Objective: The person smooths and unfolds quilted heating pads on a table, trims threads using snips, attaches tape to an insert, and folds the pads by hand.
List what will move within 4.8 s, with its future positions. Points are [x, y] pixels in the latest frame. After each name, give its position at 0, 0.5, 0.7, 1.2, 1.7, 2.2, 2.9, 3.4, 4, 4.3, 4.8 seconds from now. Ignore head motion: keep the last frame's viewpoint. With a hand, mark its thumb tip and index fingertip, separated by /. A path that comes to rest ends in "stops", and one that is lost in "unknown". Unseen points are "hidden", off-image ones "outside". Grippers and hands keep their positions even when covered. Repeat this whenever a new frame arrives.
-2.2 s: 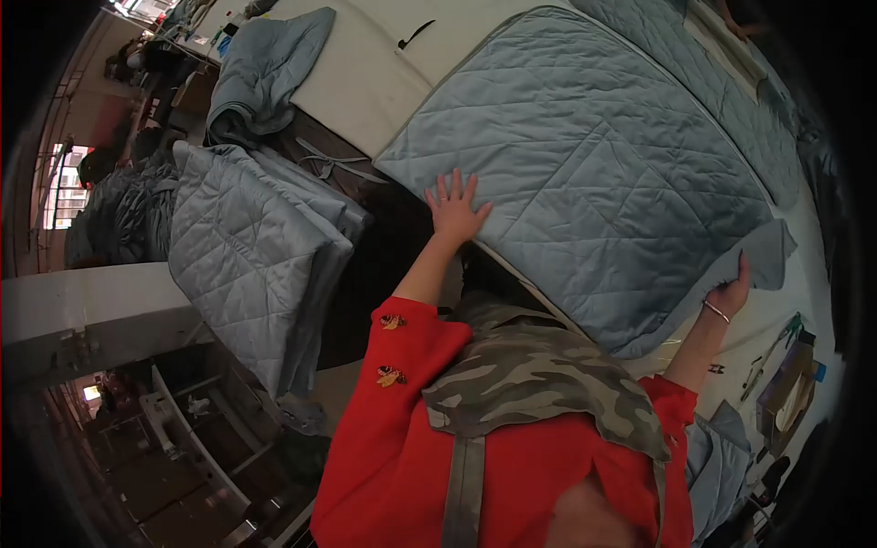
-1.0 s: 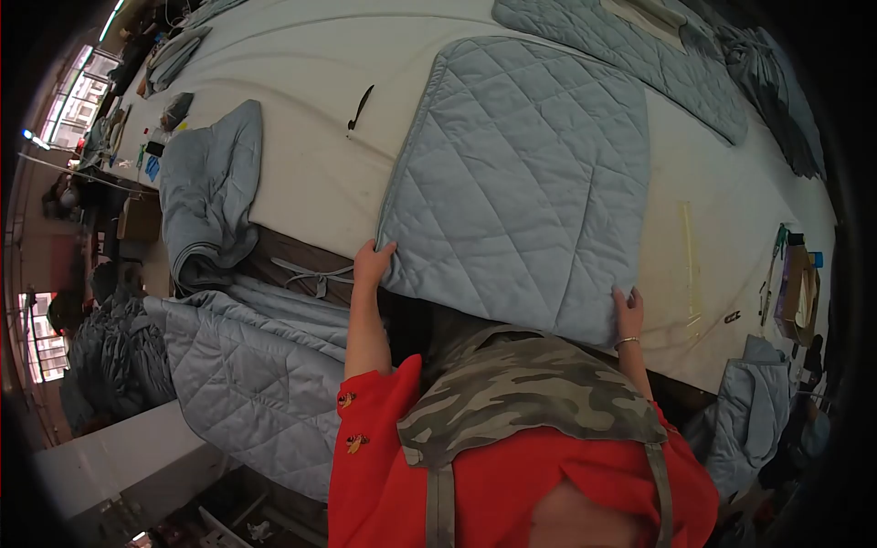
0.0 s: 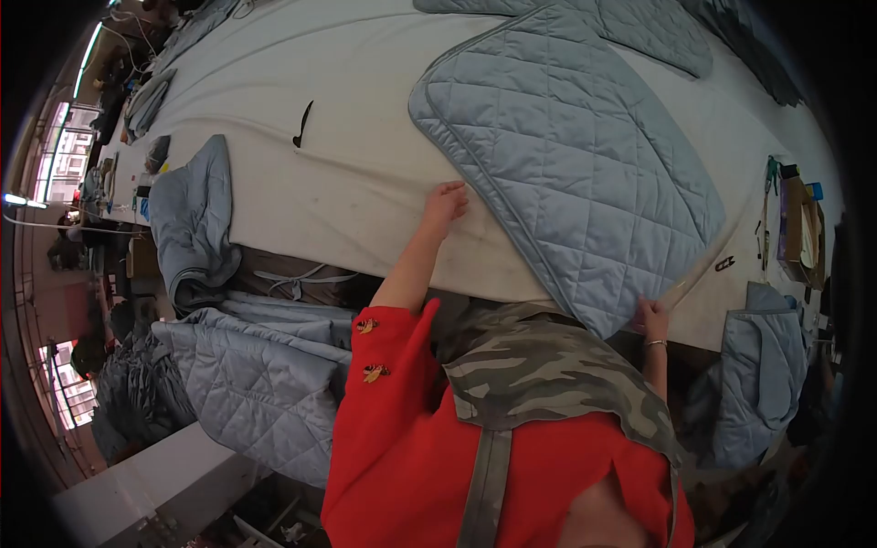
blue-grey quilted heating pad: [573, 164] [557, 149] [559, 142] [569, 152] [570, 142] [567, 141] [568, 141] [571, 147] [564, 142] [577, 137] [596, 156]
left hand: [461, 189]/[461, 185] [430, 105]/[430, 108] [421, 113]/[412, 117] [439, 115]/[428, 124] [484, 40]/[477, 37] [460, 70]/[455, 70] [448, 86]/[431, 88] [432, 99]/[420, 100] [543, 258]/[556, 252] [592, 271]/[600, 277] [614, 295]/[614, 298]
right hand: [639, 295]/[640, 307] [611, 312]/[612, 314] [616, 312]/[616, 309] [625, 295]/[614, 288] [675, 269]/[664, 263] [643, 266]/[632, 264] [624, 262]/[622, 267] [636, 297]/[636, 301] [622, 276]/[611, 280] [627, 272]/[606, 270] [716, 243]/[692, 231]

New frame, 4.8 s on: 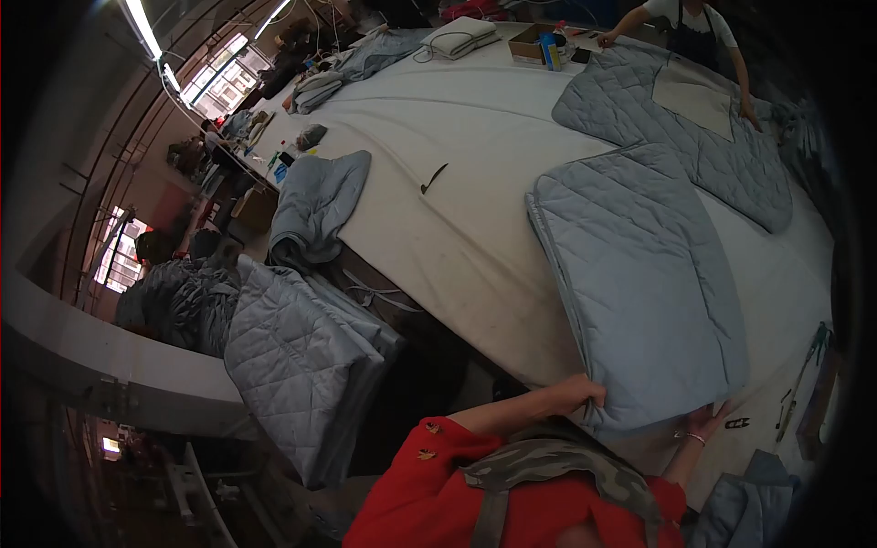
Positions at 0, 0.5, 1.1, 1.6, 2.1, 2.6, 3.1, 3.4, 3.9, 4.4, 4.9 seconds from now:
blue-grey quilted heating pad: [639, 288] [620, 424] [281, 203] [302, 368] [309, 367] [316, 361] [276, 360] stops
left hand: [600, 397]/[601, 402] [395, 508]/[450, 504] [98, 344]/[102, 321] [277, 482]/[279, 479] [249, 423]/[235, 416] [318, 364]/[298, 357] [353, 323]/[332, 307] [351, 307]/[342, 295] [284, 226]/[287, 235] [311, 226]/[302, 234] [309, 167]/[311, 170]
right hand: [730, 399]/[712, 384] [798, 300]/[789, 280] [213, 201]/[219, 181] [318, 375]/[326, 370] [300, 367]/[310, 361] [422, 330]/[423, 336] [545, 307]/[550, 298] [547, 299]/[556, 283] [534, 282]/[540, 267] stops

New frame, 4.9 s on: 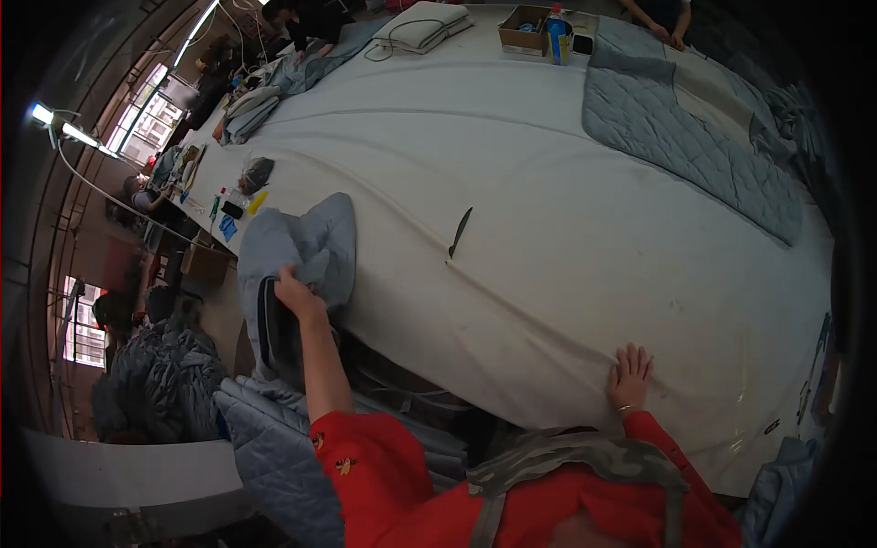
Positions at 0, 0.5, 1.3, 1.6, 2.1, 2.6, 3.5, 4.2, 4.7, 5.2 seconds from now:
blue-grey quilted heating pad with cream panel: [299, 260] [542, 380] [525, 379] [523, 369] [625, 315] [689, 358] [689, 341] [680, 364] [642, 339] [650, 371]
left hand: [287, 265]/[291, 266] [668, 483]/[677, 467] [513, 443]/[488, 460] [479, 423]/[482, 410] [718, 417]/[715, 398] [682, 376]/[686, 365] [544, 309]/[518, 287] [597, 411]/[602, 396] [410, 431]/[415, 408] [470, 436]/[463, 432]
right hand: [617, 370]/[622, 352] [630, 406]/[643, 383] [674, 430]/[672, 421] [677, 434]/[674, 427] [662, 471]/[654, 460] [733, 429]/[737, 411] [772, 431]/[769, 422] [757, 415]/[755, 415] [749, 451]/[751, 443] [744, 410]/[762, 395]

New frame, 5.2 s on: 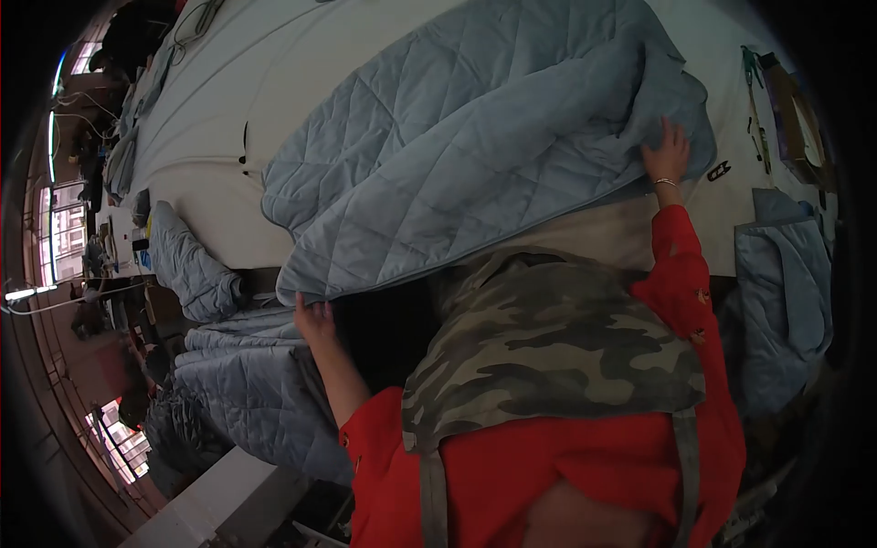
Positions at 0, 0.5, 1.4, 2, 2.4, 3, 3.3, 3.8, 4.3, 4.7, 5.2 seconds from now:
blue-grey quilted heating pad with cream panel: [486, 151] [478, 128] [473, 152] [470, 110] [454, 85] [468, 129] [468, 130] [469, 129] [485, 171] [479, 156] [479, 156]
left hand: [297, 293]/[302, 294] [313, 265]/[321, 260] [279, 266]/[294, 243] [195, 68]/[194, 70] outside/[215, 0] [312, 212]/[304, 209] [333, 288]/[322, 298] [348, 275]/[361, 262] [338, 306]/[327, 311] [520, 245]/[518, 199] [513, 267]/[527, 231]
right hand: [648, 146]/[664, 118] [656, 137]/[653, 133] [674, 218]/[676, 206] unknown

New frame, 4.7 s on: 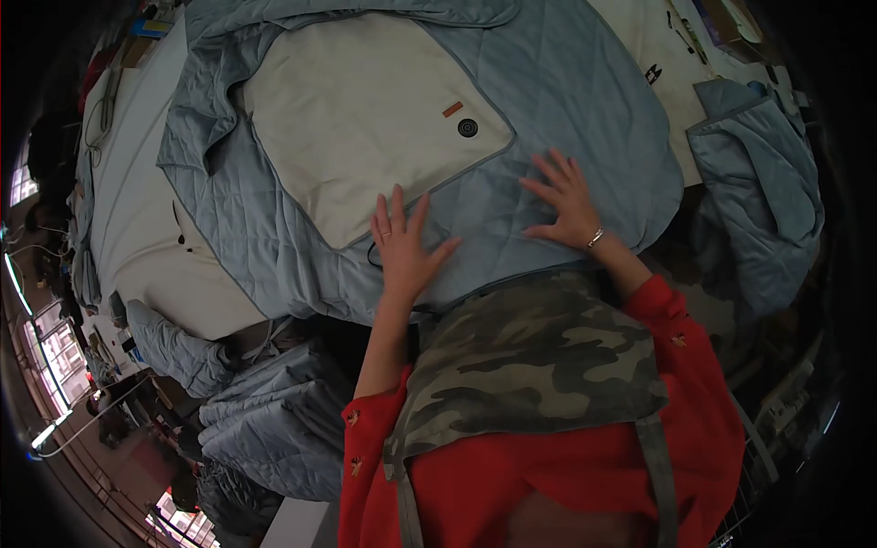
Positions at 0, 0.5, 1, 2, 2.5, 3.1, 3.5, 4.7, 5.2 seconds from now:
blue-grey quilted heating pad with cream panel: [404, 164] [404, 164] [404, 164] [404, 164] [404, 164] [404, 164] [404, 164] [391, 147] [393, 147]
small black thread snips: [652, 73] [652, 73] [652, 73] [630, 32] [431, 56] [475, 66] [503, 74] [446, 121] [411, 180]
left hand: [448, 240]/[428, 197] [455, 259]/[455, 221] [413, 197]/[392, 172] [467, 89]/[457, 89] [360, 178]/[357, 190] [357, 176]/[356, 187] [448, 178]/[439, 148] [392, 212]/[385, 204] [377, 214]/[377, 219]
right hand: [535, 219]/[525, 180] [515, 223]/[503, 193] [588, 90]/[595, 74] [624, 24]/[625, 23] [435, 63]/[439, 56] [718, 120]/[716, 123] [485, 80]/[486, 74] [449, 122]/[443, 110] [411, 181]/[423, 175]

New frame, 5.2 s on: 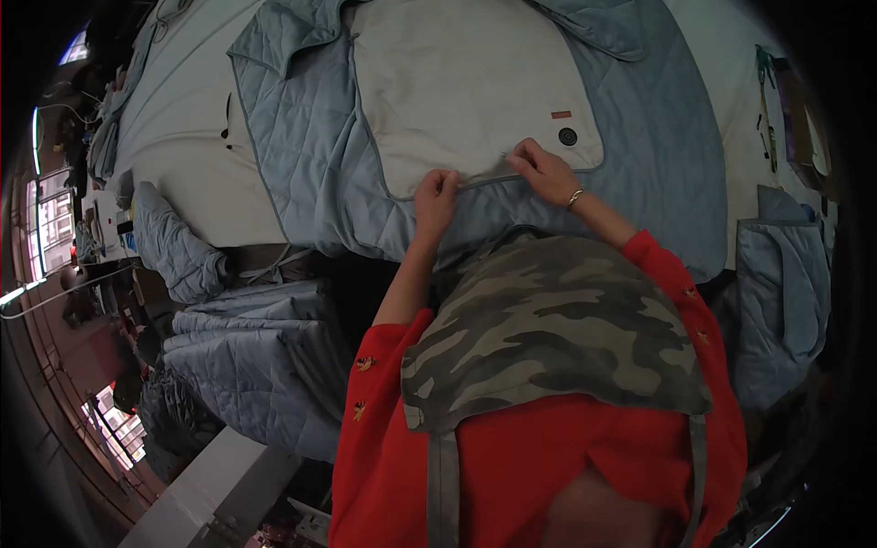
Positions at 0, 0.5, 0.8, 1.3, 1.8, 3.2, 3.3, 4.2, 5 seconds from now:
small black thread snips: [513, 159] [499, 175] [499, 172] [501, 175] [494, 177] [529, 156] stops
left hand: [457, 178]/[454, 183] [476, 184]/[469, 183] [472, 180]/[469, 181] [480, 179]/[472, 173] [478, 180]/[468, 181] [450, 178]/[450, 170] [450, 180]/[450, 172] [432, 176]/[435, 162] [424, 197]/[410, 199]
right hand: [512, 160]/[521, 160] [499, 184]/[509, 175] [501, 178]/[512, 173] [503, 185]/[515, 175] [493, 185]/[504, 177] [521, 160]/[537, 158] stops

